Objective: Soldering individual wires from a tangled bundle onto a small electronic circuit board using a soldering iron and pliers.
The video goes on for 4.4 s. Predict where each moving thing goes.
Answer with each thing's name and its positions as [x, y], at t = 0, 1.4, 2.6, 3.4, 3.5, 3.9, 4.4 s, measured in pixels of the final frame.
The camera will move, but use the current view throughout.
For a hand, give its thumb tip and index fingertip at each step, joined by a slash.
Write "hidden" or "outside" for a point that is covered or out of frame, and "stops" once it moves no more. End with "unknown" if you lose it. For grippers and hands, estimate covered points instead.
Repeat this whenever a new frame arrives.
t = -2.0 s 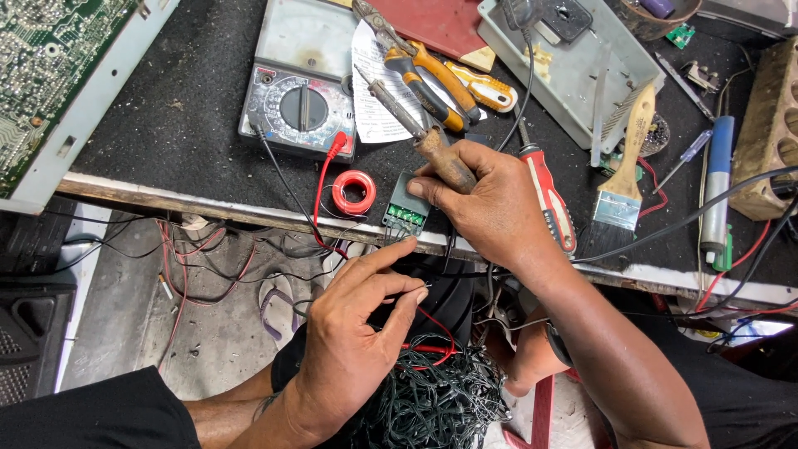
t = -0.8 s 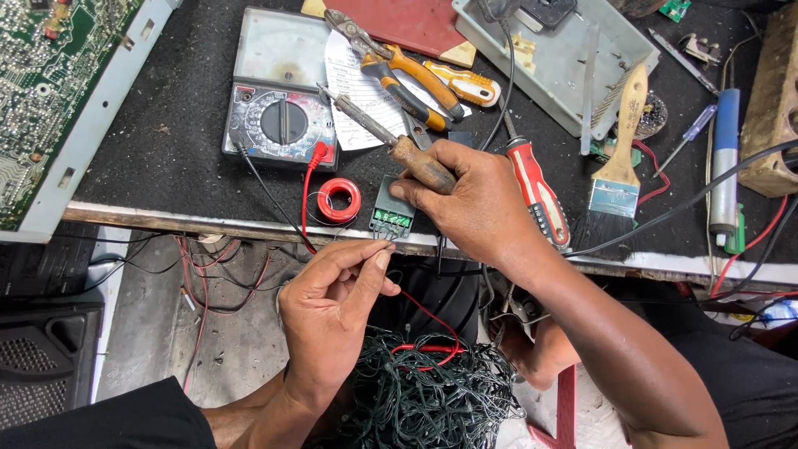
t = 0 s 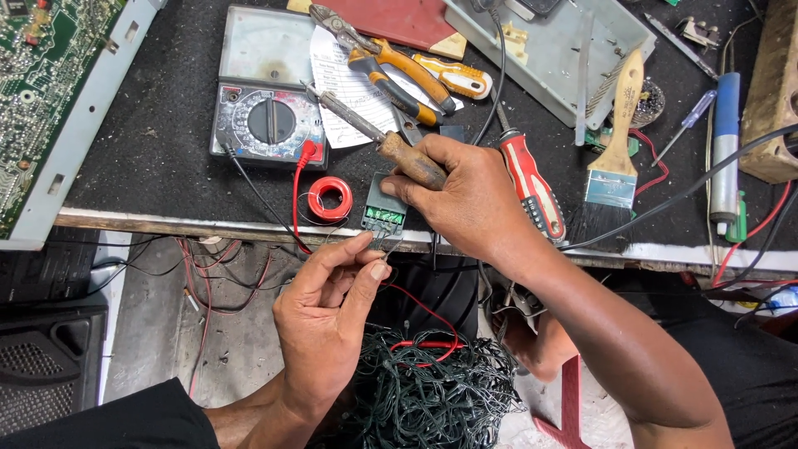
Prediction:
left hand: [379, 269]/[370, 238] [384, 241]/[377, 231] [384, 236]/[379, 230] [380, 236]/[375, 230] [380, 235]/[375, 230] [384, 234]/[377, 230] [383, 237]/[381, 224]

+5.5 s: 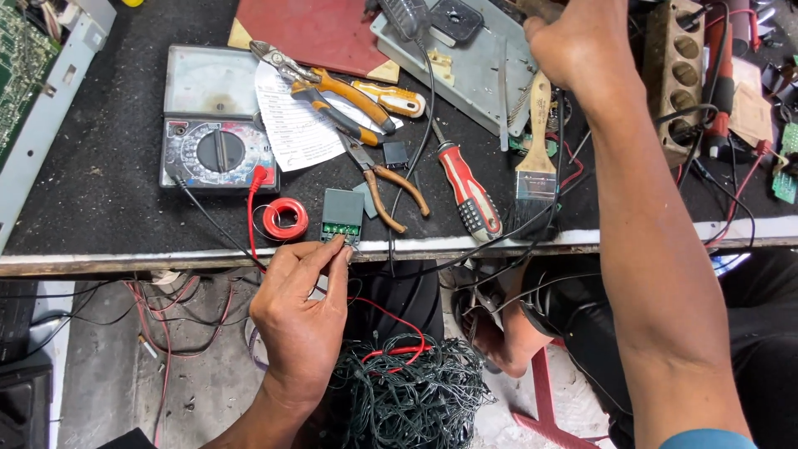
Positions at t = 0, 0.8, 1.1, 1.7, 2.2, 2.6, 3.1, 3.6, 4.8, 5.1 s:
wooden-handled soldering iron: [534, 7] [508, 10] stops
yellow and black pliers: [322, 92] [322, 92] [316, 88] [350, 59] [471, 237] [430, 283] [430, 298] [416, 281] [403, 272] [428, 234]
right hand: [532, 23]/[545, 0] [426, 97]/[432, 71] [334, 138]/[342, 90] [381, 74]/[353, 49] [467, 271]/[431, 237] [410, 318]/[426, 298] [435, 324]/[404, 289] [411, 301]/[396, 267] [397, 295]/[386, 257] [410, 274]/[411, 209]

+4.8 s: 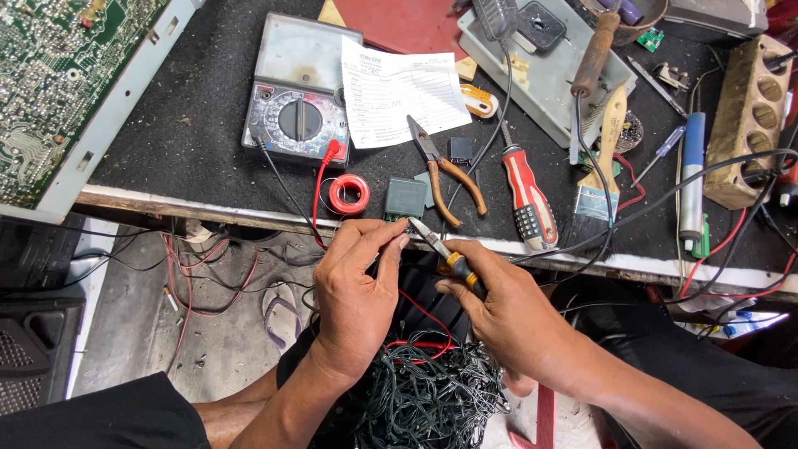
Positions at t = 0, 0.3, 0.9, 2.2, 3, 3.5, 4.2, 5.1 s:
wooden-handled soldering iron: [607, 24] [607, 24] [607, 24] [614, 19] [538, 179] [420, 154] [420, 128] [423, 128]
yellow and black pliers: [458, 264] [498, 230] [416, 10] [424, 22] stops
right hand: [444, 286]/[439, 248] [468, 267]/[476, 205] [418, 39]/outside [586, 72]/[628, 33] [529, 250]/[531, 218] [416, 197]/[435, 187] [426, 172]/[449, 167] [447, 174]/[459, 143]

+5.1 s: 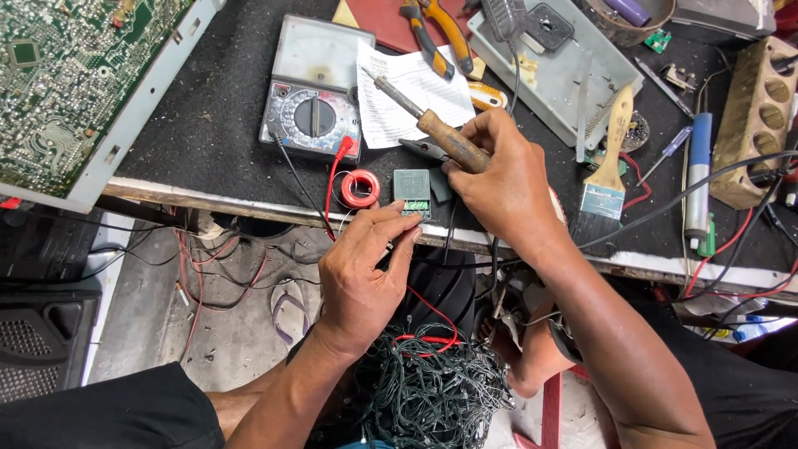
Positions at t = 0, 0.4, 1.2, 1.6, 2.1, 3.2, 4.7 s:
wooden-handled soldering iron: [430, 123] [428, 145] [497, 205] [450, 244] [479, 249] [500, 273] [488, 272]
brown-handled needle-nose pliers: [435, 151] [434, 172] [453, 171] stops
thin dark green wire: [420, 221] [419, 220] [413, 241] [419, 255] [407, 249] [403, 247] [407, 238]
left hand: [417, 227]/[419, 220] [418, 225]/[420, 218] [413, 251]/[411, 232] [412, 264]/[413, 252] [397, 259]/[400, 253] [395, 256]/[394, 254] [397, 247]/[399, 243]
right hand: [453, 169]/[465, 140] [457, 186]/[462, 159] [467, 237]/[490, 226] [434, 267]/[453, 250] [474, 283]/[490, 248] [505, 295]/[515, 263] [494, 291]/[506, 268]

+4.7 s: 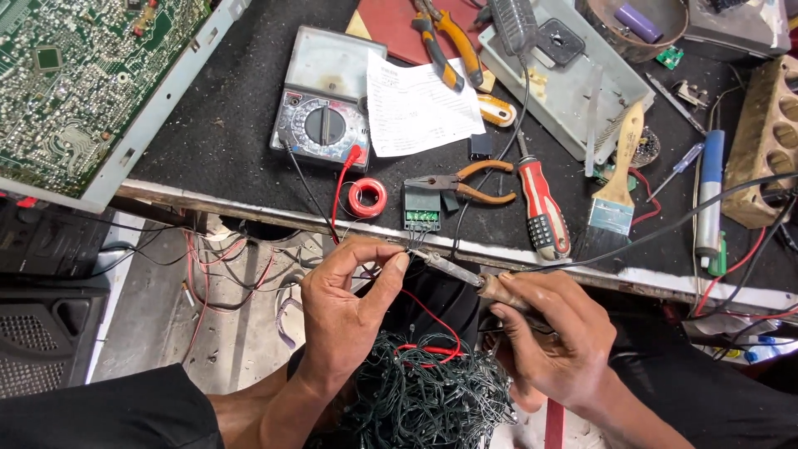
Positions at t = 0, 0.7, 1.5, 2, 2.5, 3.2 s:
wooden-handled soldering iron: [491, 287] [483, 286] [482, 288] [482, 287] [467, 244] [454, 242]
thin dark green wire: [410, 251] [408, 251] [405, 253] [405, 254] [432, 275] [442, 278]
left hand: [400, 259]/[402, 255] [398, 260]/[400, 258] [394, 260]/[398, 263] [395, 262]/[399, 265] [424, 280]/[424, 276] [437, 284]/[435, 284]
right hand: [497, 306]/[509, 284] [489, 306]/[499, 283] [489, 307]/[500, 283] [490, 307]/[500, 283] [469, 290]/[453, 281] [448, 282]/[452, 274]

